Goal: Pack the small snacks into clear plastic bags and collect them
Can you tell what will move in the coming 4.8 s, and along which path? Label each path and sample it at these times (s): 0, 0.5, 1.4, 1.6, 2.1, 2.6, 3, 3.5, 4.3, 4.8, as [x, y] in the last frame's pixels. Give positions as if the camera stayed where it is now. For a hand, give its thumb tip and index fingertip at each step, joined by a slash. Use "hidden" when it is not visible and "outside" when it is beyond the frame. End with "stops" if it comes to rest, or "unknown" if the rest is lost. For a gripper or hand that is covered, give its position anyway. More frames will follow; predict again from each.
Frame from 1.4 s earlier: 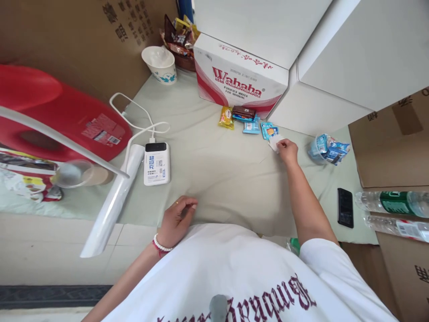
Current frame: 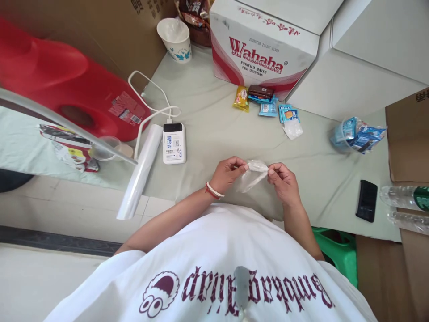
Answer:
clear plastic bag: [255, 174] [257, 169] [246, 164] [246, 161] [248, 171] [255, 160] [249, 161] [248, 161] [240, 168] [244, 163]
left hand: [252, 167]/[246, 170] [250, 171]/[246, 174] [254, 167]/[248, 173] [254, 172]/[250, 174] [237, 163]/[231, 165] [243, 182]/[236, 182] [242, 185]/[236, 181] [236, 174]/[230, 173] [226, 172]/[222, 174] [211, 168]/[212, 159]
right hand: [268, 170]/[268, 173] [267, 167]/[261, 162] [258, 180]/[255, 182] [255, 181]/[255, 177] [263, 167]/[264, 172] [269, 168]/[270, 172] [263, 171]/[263, 154] [264, 215]/[259, 217] [259, 168]/[261, 170] [277, 173]/[278, 174]

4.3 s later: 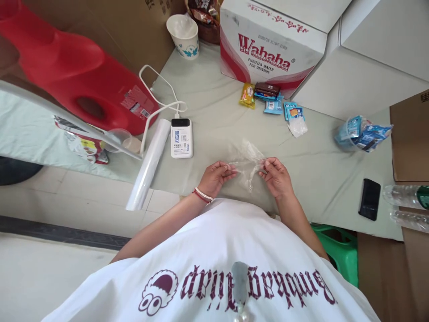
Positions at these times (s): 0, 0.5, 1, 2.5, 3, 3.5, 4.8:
clear plastic bag: [247, 163] [250, 158] [257, 153] [257, 169] [256, 171] [253, 172] [245, 159]
light blue snack packet: [273, 106] [273, 106] [273, 106] [273, 106] [279, 116] [250, 169] [249, 166]
left hand: [232, 166]/[228, 169] [217, 162]/[218, 153] [234, 165]/[233, 167] [226, 186]/[234, 160] [225, 189]/[235, 159] [214, 180]/[228, 160] [233, 182]/[240, 179]
right hand: [265, 162]/[267, 165] [283, 169]/[283, 170] [291, 172]/[292, 172] [271, 146]/[270, 143] [281, 126]/[289, 114] [261, 177]/[251, 162] [258, 163]/[261, 169]

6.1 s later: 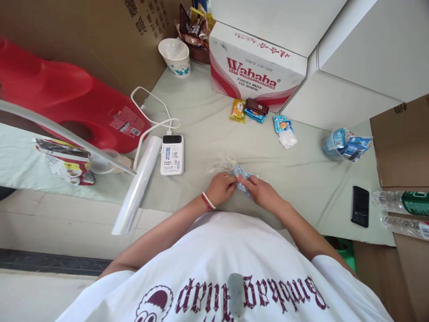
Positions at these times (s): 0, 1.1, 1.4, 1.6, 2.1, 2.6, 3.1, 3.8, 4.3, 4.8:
clear plastic bag: [235, 174] [253, 185] [251, 183] [251, 181] [248, 185] [399, 124] [379, 129] [359, 134] [388, 127] hidden
light blue snack packet: [241, 179] [251, 181] [249, 179] [250, 179] [248, 184] [399, 123] [379, 128] [359, 133] [388, 127] hidden
clear tub of blue snack packets: [345, 145] [345, 145] [345, 145] [345, 145] [345, 145] [345, 145] [345, 145] [346, 140] [370, 134] [372, 128]
left hand: [236, 183]/[239, 184] [250, 181]/[248, 184] [247, 182]/[242, 166] [247, 180]/[247, 170] [248, 209]/[264, 188] [211, 193]/[215, 183] [196, 197]/[198, 192] [196, 196]/[200, 192] [195, 198]/[201, 192] [203, 190]/[208, 189]
right hand: [250, 189]/[236, 184] [263, 188]/[262, 179] [262, 187]/[260, 187] [256, 178]/[252, 180] [255, 191]/[253, 182] [412, 129]/[413, 120] [369, 117]/[362, 132] [331, 153]/[347, 136] [356, 135]/[375, 126] [358, 141]/[386, 124]

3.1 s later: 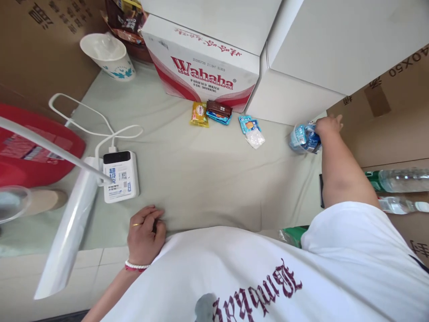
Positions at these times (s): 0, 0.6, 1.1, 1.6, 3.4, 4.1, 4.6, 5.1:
clear plastic bag: [333, 122] [318, 127] [340, 119] hidden hidden hidden hidden hidden
light blue snack packet: [332, 122] [318, 127] [340, 119] hidden hidden hidden hidden hidden
clear tub of blue snack packets: [304, 139] [307, 136] [327, 126] stops
white paper cup with teal pattern: [109, 57] [109, 57] [109, 57] [109, 57] [217, 168] [223, 170] [228, 175] [351, 130]
wad of plastic bags: [105, 47] [105, 47] [105, 47] [105, 47] hidden [281, 123] [269, 122] [269, 122]
left hand: [161, 219]/[164, 212] [161, 219]/[166, 212] [161, 220]/[166, 213] [165, 212]/[170, 210] [201, 189]/[213, 176] [209, 187]/[217, 186] [213, 192]/[221, 191] [209, 191]/[215, 189]
right hand: [324, 112]/[321, 125] [298, 148]/[309, 130] [317, 129]/[331, 119] [319, 133]/[338, 117] [209, 176]/[208, 168] [274, 126]/[286, 118] [245, 190]/[241, 177] [343, 144]/[345, 142]

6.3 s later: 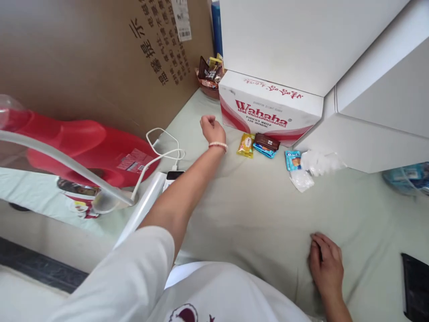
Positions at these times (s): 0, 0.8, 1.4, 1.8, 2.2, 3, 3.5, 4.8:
pink plastic bowl: [210, 86] [209, 80] [200, 136] [251, 176] [274, 151] [348, 258] [405, 238] [378, 211]
heap of assorted snack packets: [211, 71] [210, 71] [200, 122] [252, 156] [269, 151] [269, 163] stops
yellow snack packet: hidden hidden hidden hidden hidden hidden [300, 226] [290, 191]
left hand: [212, 124]/[215, 117] [224, 87]/[223, 95] [209, 149]/[205, 152] [233, 192]/[224, 187] [245, 153]/[241, 164] [284, 217]/[290, 228] [287, 263]/[309, 271] unknown
right hand: [314, 245]/[311, 236] [315, 248]/[313, 240] [316, 247]/[313, 238] [316, 246]/[314, 238] [316, 247]/[312, 239] outside/[361, 275] [386, 263]/[392, 265] [319, 242]/[318, 238]

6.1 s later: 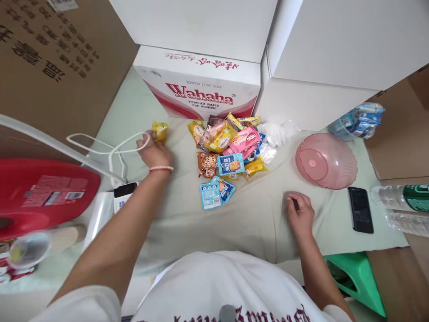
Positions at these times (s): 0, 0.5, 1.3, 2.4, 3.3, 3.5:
pink plastic bowl: [326, 161] [326, 161] [328, 162] [308, 173] stops
yellow snack packet: [160, 131] [224, 204] stops
folded clear plastic bag: [268, 153] [268, 152] [218, 223] [222, 231] [218, 225] [220, 223]
left hand: [160, 145]/[153, 133] [202, 222]/[206, 204] [224, 236]/[228, 213] [219, 241]/[214, 232] [221, 235]/[214, 231] [221, 235]/[216, 230]
right hand: [291, 198]/[288, 196] [271, 156]/[269, 154] [311, 179]/[314, 171] [231, 224]/[234, 221] [224, 231]/[226, 224] [225, 225]/[224, 223]

